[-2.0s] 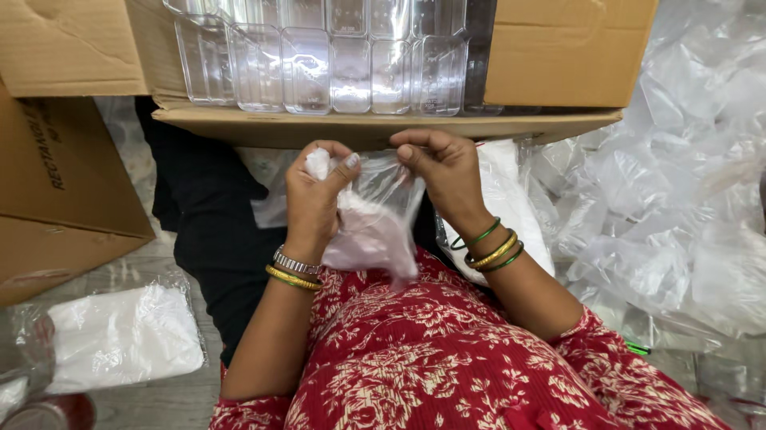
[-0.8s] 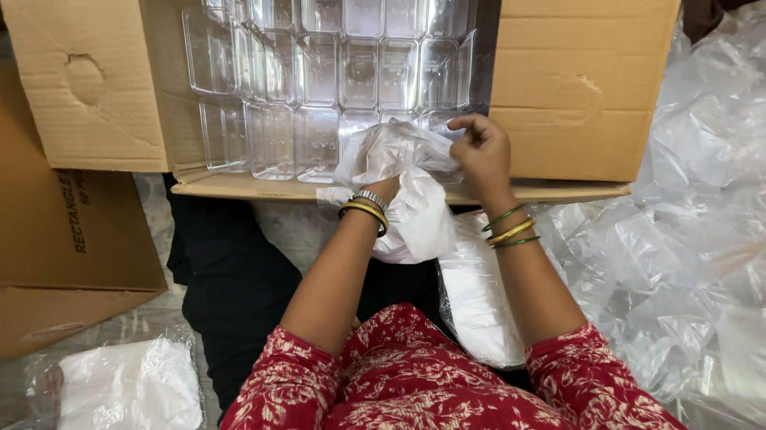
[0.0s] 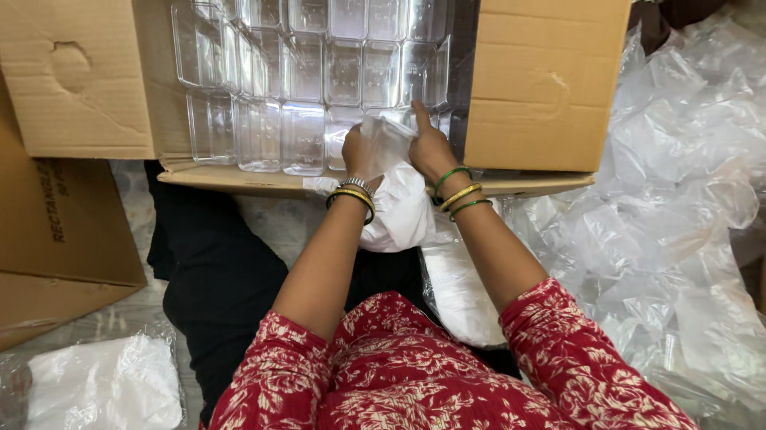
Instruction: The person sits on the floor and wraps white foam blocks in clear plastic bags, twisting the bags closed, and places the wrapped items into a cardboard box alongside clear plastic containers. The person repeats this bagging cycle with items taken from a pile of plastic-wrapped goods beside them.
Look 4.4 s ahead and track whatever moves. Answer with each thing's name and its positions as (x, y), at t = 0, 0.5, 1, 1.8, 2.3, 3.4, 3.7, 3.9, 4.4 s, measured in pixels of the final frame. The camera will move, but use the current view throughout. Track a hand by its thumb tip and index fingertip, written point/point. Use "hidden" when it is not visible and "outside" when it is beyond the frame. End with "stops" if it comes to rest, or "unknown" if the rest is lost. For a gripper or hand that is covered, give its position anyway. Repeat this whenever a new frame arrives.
bunch of white plastic bags: (397, 213) (391, 236) (381, 285) (388, 271) (372, 269) (319, 299) (285, 201) (284, 207) (278, 209)
clear plastic bag: (389, 141) (405, 155) (438, 259) hidden hidden hidden hidden hidden hidden
clear plastic bag: hidden hidden hidden hidden hidden (335, 213) (296, 141) (272, 128) (259, 124)
clear plastic container: (388, 137) (407, 151) (433, 247) hidden hidden hidden hidden hidden hidden
clear plastic container: (304, 137) (304, 137) (304, 137) (304, 137) (304, 137) (304, 137) (304, 137) (276, 128) (277, 124)
left hand: (390, 128)/(378, 126) (378, 139)/(391, 119) (390, 196)/(396, 197) (378, 216)/(390, 216) (354, 217)/(357, 198) (279, 206)/(301, 223) (263, 131)/(256, 139) (280, 133)/(271, 126) (272, 138)/(262, 133)
right hand: (415, 136)/(415, 94) (451, 129)/(447, 130) (443, 223)/(425, 210) (650, 277)/(672, 259) (381, 237)/(380, 234) (357, 143)/(351, 160) (324, 123)/(332, 109) (315, 120)/(312, 81) (327, 121)/(309, 95)

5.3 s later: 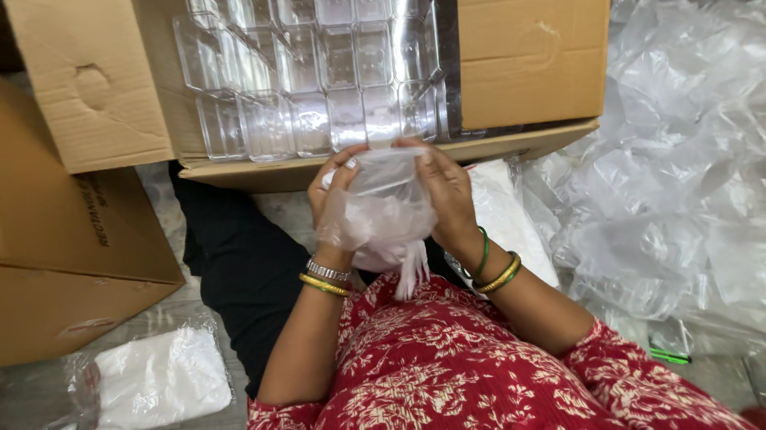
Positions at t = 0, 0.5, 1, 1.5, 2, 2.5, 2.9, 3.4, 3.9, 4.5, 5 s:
bunch of white plastic bags: (389, 251) (378, 216) (275, 188) (273, 175) (288, 172) (290, 178) (285, 181) (297, 186) hidden hidden (342, 234)
clear plastic bag: (381, 201) (589, 169) hidden hidden hidden hidden hidden hidden hidden hidden hidden
clear plastic container: (385, 197) (594, 167) hidden hidden hidden hidden hidden hidden hidden hidden hidden
open cardboard box of containers: (359, 86) (359, 86) (368, 91) (388, 68) (387, 83) (389, 84) (376, 83) (374, 85) (364, 89) (364, 92) (358, 96)
left hand: (355, 170)/(361, 153) (361, 148)/(360, 135) (341, 140)/(341, 128) (352, 136)/(344, 132) (357, 130)/(347, 129) (352, 130)/(344, 127) (350, 130)/(342, 126) (353, 141)/(347, 141) (308, 232)/(301, 236) (351, 239)/(338, 241) (403, 241)/(394, 242)
right hand: (426, 151)/(401, 139) (688, 147)/(672, 154) (542, 117)/(573, 93) (582, 83)/(621, 39) (734, 120)/(752, 121) (722, 90)/(755, 94) (614, 61)/(648, 59) (578, 73)/(629, 44) (575, 75)/(633, 46) (572, 69)/(633, 40) (582, 70)/(625, 45)

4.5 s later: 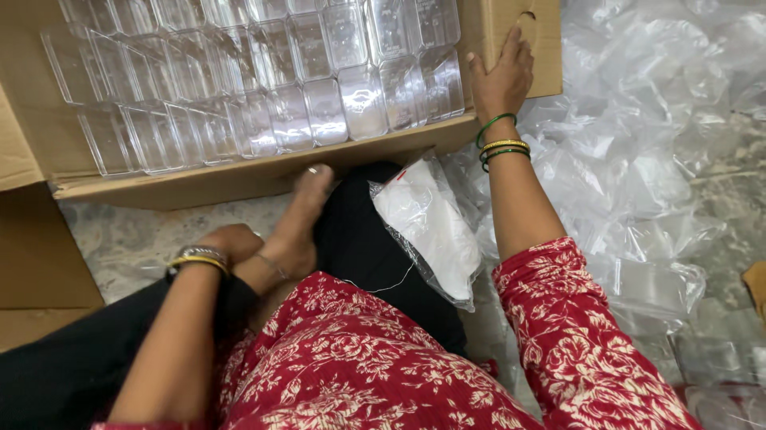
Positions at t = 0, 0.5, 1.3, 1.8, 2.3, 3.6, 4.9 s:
bunch of white plastic bags: hidden (251, 243) (120, 212) (120, 214) (120, 210) (127, 209) (278, 267)
open cardboard box of containers: (263, 93) (262, 97) (240, 88) (254, 88) (248, 88) (264, 95) (217, 134)
left hand: (262, 247)/(253, 250) (316, 245)/(312, 246) (186, 140)/(177, 149) (194, 146)/(181, 150) (194, 147)/(181, 152) (195, 146)/(182, 149) (236, 208)/(241, 174)
right hand: (470, 55)/(522, 20) (479, 56)/(518, 26) (448, 58)/(468, 10) (416, 35)/outside (336, 56)/outside (270, 102)/(272, 50) (274, 251)/(277, 235)

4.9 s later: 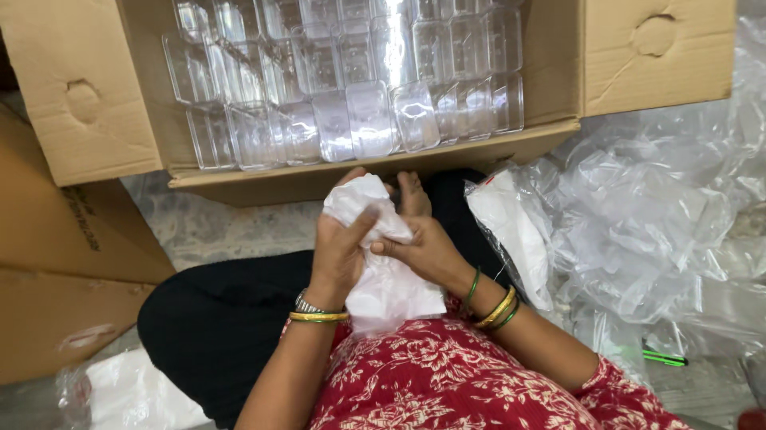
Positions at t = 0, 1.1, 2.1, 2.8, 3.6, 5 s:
bunch of white plastic bags: (383, 263) (382, 288) (364, 185) (389, 236) (406, 290) (406, 263)
clear plastic bag: hidden (402, 254) (371, 100) (385, 163) (417, 248) hidden
clear plastic container: hidden hidden (374, 108) (389, 159) (423, 248) hidden
left hand: (366, 204)/(365, 174) (378, 231)/(368, 224) (346, 88)/(334, 91) (354, 150)/(364, 145) (413, 207)/(416, 218) (396, 210)/(388, 210)
right hand: (373, 249)/(369, 234) (399, 216)/(404, 212) (398, 74)/(406, 76) (411, 130)/(403, 92) (458, 238)/(450, 218) (453, 226)/(453, 218)

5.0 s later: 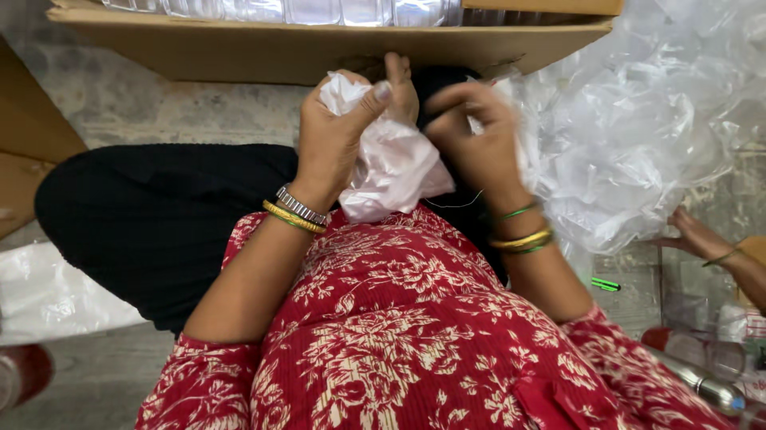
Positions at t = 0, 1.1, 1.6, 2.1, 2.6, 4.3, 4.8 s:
bunch of white plastic bags: (385, 161) (363, 173) (316, 72) (312, 71) (307, 64) (376, 167) (378, 168)
clear plastic bag: hidden (372, 87) outside outside outside hidden hidden
left hand: (382, 92)/(371, 92) (332, 51)/(344, 69) outside outside outside (392, 103)/(392, 100) (403, 109)/(395, 107)
right hand: (442, 125)/(444, 115) (402, 15)/(393, 36) outside outside outside (762, 156)/(742, 175) (462, 56)/(469, 38)

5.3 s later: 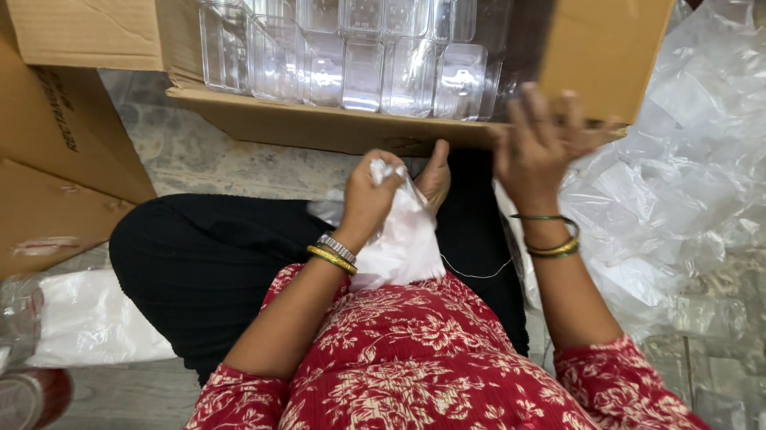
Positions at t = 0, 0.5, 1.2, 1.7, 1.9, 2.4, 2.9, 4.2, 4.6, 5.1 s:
bunch of white plastic bags: (397, 236) (391, 229) (395, 224) (398, 229) (403, 230) (421, 255) (407, 194) (421, 183) (408, 242) (423, 245)
clear plastic bag: hidden hidden hidden (436, 198) (427, 208) (444, 227) (482, 144) (489, 99) (466, 177) (555, 229)
clear plastic container: hidden hidden hidden hidden hidden hidden hidden (467, 103) (454, 169) (562, 226)
open cardboard box of containers: (383, 69) (392, 68) (419, 50) stops
left hand: (400, 171)/(398, 169) (406, 173)/(400, 166) (401, 152)/(397, 147) (414, 172)/(406, 167) (407, 167)/(406, 162) (419, 150)/(438, 152) (443, 81)/(434, 95) (426, 79)/(433, 79) (433, 139)/(441, 128) (452, 185)/(447, 174)
right hand: (500, 131)/(512, 107) (648, 140)/(726, 129) (452, 159)/(451, 152) (448, 162)/(455, 154) (448, 163)/(449, 152) (488, 139)/(475, 154) (568, 61)/(567, 62) (501, 97)/(493, 45) (488, 151)/(471, 123) (617, 201)/(615, 192)

